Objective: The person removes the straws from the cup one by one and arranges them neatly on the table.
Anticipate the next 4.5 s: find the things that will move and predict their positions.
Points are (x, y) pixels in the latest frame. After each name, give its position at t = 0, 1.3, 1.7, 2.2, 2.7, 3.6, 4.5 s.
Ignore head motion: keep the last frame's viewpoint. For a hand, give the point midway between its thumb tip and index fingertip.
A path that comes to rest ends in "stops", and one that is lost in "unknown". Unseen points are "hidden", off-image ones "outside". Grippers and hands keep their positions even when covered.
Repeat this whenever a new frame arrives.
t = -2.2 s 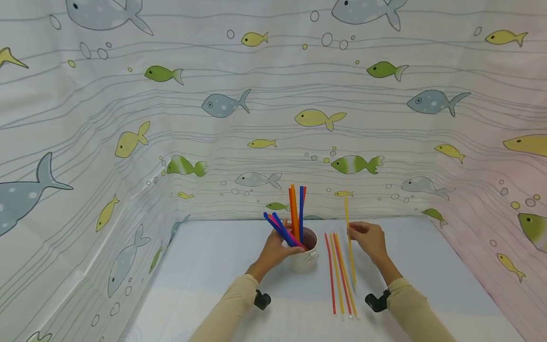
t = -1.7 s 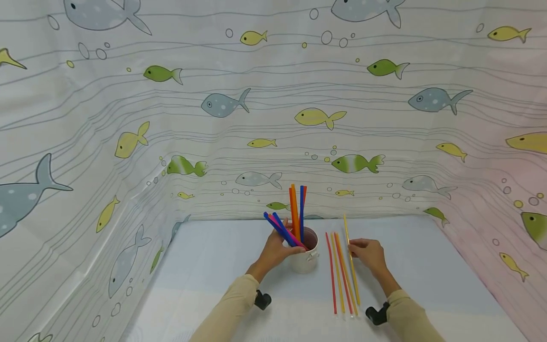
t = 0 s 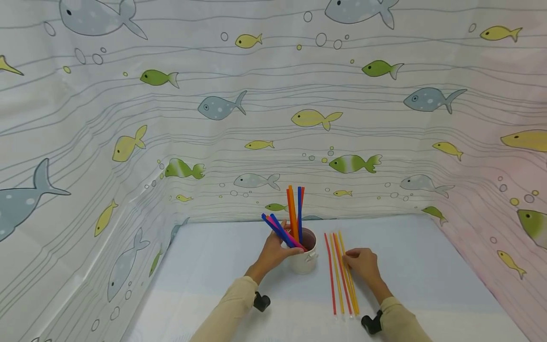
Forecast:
yellow straw: (348, 272) (339, 254) stops
left hand: (289, 234) (288, 234) (278, 236) (269, 242) (265, 244) (272, 235) (274, 233)
right hand: (341, 257) (298, 245) (286, 236) (290, 235) stops

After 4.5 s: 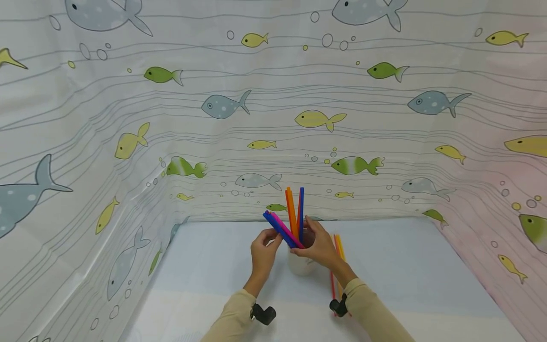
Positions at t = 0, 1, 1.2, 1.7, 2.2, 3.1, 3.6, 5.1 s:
blue straw: (285, 236) (265, 215) (257, 210) (242, 212) (250, 237) (263, 266) (266, 274) (267, 281)
left hand: (276, 234) (254, 209) (244, 203) (229, 200) (240, 219) (258, 246) (263, 253) (261, 258)

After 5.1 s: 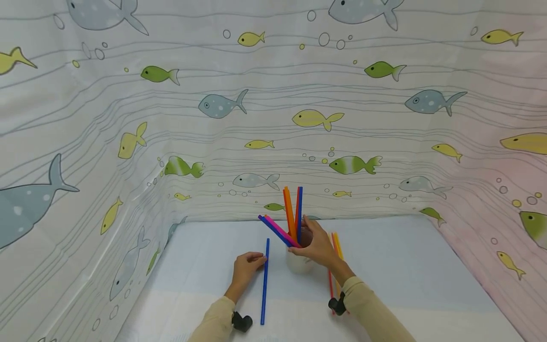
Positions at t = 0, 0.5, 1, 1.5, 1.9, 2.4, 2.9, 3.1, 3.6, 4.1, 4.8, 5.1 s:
blue straw: (265, 280) (276, 282) (267, 280) stops
purple straw: hidden hidden hidden hidden hidden hidden hidden (279, 233) (279, 233) (272, 230) (252, 220) (239, 217)
left hand: (260, 258) (265, 263) (267, 268) (261, 269) (260, 267) (264, 237) (269, 234) (272, 234) (274, 235) (266, 230) (240, 217) (226, 212)

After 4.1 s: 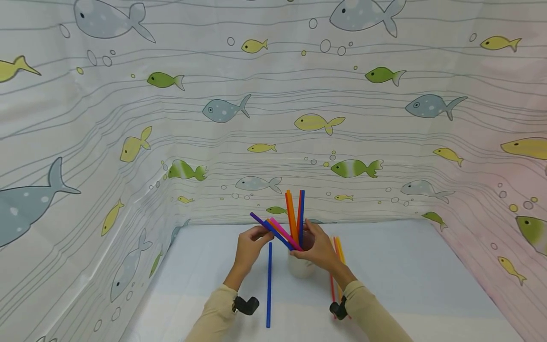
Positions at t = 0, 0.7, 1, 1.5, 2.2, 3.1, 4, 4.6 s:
purple straw: (274, 233) (254, 223) (242, 220) (244, 236) (253, 261) (258, 277) (261, 281) (262, 283)
left hand: (268, 233) (243, 220) (229, 214) (233, 222) (245, 241) (253, 257) (257, 262) (259, 263)

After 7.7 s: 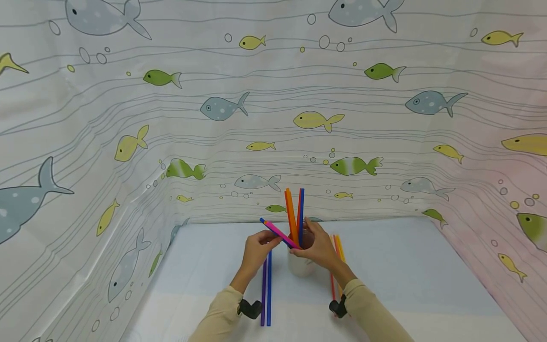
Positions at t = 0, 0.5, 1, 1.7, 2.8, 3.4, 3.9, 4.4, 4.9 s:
blue straw: (280, 237) (279, 235) (277, 236) (273, 234) (241, 220) (244, 243) (247, 258) (254, 272) (257, 279)
left hand: (276, 238) (272, 236) (272, 236) (262, 233) (230, 212) (237, 226) (242, 239) (250, 251) (253, 258)

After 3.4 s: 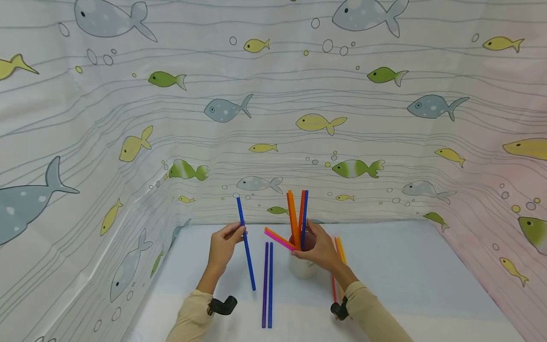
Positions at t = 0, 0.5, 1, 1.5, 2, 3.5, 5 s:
blue straw: (246, 244) (249, 260) (256, 274) (258, 281) stops
left hand: (238, 227) (243, 240) (251, 253) (255, 260) (256, 262) (253, 256) (276, 239)

